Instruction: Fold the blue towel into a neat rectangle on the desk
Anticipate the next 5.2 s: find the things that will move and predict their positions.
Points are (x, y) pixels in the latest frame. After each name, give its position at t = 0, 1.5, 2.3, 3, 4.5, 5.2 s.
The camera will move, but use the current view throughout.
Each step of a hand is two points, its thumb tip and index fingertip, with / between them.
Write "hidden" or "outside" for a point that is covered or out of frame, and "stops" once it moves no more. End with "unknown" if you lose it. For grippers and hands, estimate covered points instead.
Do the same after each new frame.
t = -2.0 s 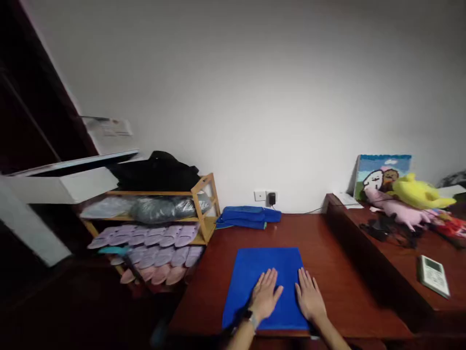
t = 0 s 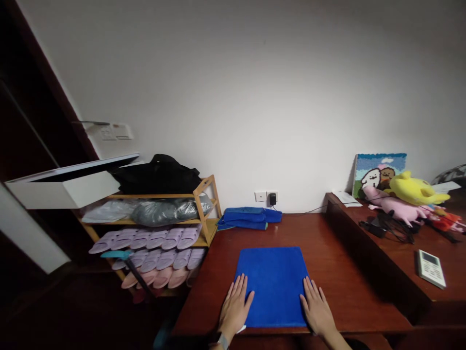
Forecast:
small dark blue square towel: (272, 285) (271, 283) (271, 282) (311, 247) (313, 230) (313, 230)
left hand: (252, 293)/(247, 275) (277, 280)/(273, 265) (217, 277)/(218, 265) (217, 278)/(218, 266) stops
right hand: (300, 296)/(304, 280) (297, 275)/(300, 263) (261, 291)/(267, 275) (299, 257)/(302, 245) (264, 216)/(264, 211) (260, 199)/(264, 196)

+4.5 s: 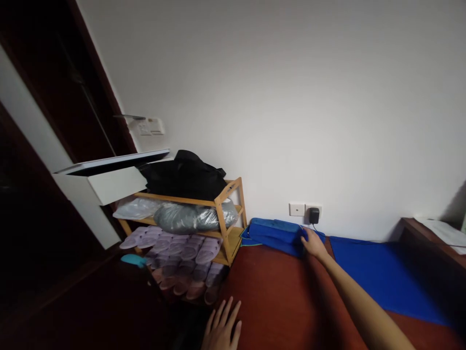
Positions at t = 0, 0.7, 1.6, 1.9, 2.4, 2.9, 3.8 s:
long lighter blue towel: (277, 226) (284, 230) outside hidden hidden hidden hidden
left hand: (235, 322)/(240, 300) (236, 323)/(240, 300) outside unknown
right hand: (304, 237)/(302, 228) (311, 222)/(314, 216) outside unknown

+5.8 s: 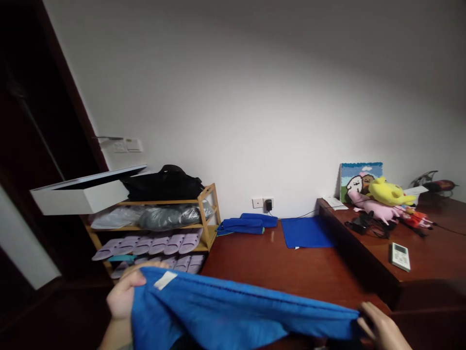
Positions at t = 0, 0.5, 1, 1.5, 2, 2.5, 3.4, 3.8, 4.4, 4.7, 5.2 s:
long lighter blue towel: (244, 313) (279, 314) (263, 256) (274, 281) (273, 288) (274, 278) stops
right hand: (357, 313)/(358, 312) (366, 283)/(362, 281) (346, 258)/(347, 258) (343, 303)/(335, 294) (347, 298)/(345, 301) (320, 269)/(320, 260) (318, 258)/(320, 250) (272, 256)/(270, 246) (307, 260)/(310, 252) (325, 261)/(327, 253) (303, 248)/(306, 247)

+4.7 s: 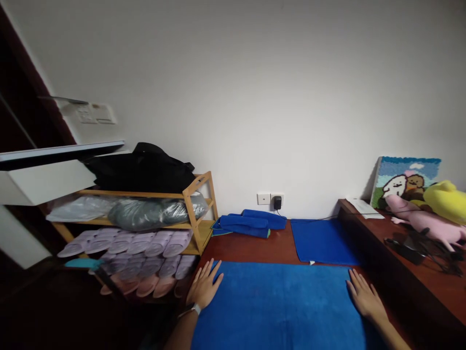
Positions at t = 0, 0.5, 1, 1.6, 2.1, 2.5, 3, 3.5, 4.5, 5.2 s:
right hand: (349, 285)/(349, 271) (321, 266)/(324, 262) (311, 265)/(308, 263) (318, 277)/(316, 264) (337, 291)/(337, 276) (273, 278)/(274, 263) (337, 286)/(338, 272) (349, 286)/(350, 276) (346, 288)/(349, 276) (278, 326)/(281, 300)

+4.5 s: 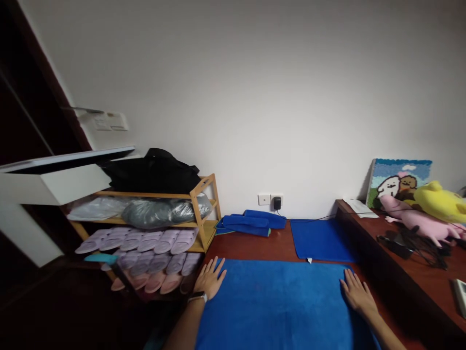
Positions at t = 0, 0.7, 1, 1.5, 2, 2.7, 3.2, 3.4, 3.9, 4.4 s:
right hand: (342, 283)/(346, 272) (277, 315)/(280, 293) (366, 343)/(359, 322) unknown

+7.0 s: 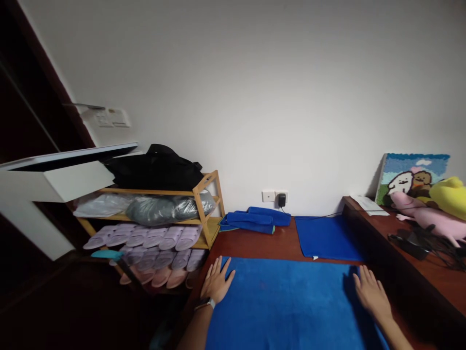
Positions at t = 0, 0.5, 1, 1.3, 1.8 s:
right hand: (348, 277)/(350, 264) (249, 303)/(254, 282) (366, 330)/(366, 310) (363, 335)/(357, 313) (341, 319)/(341, 298)

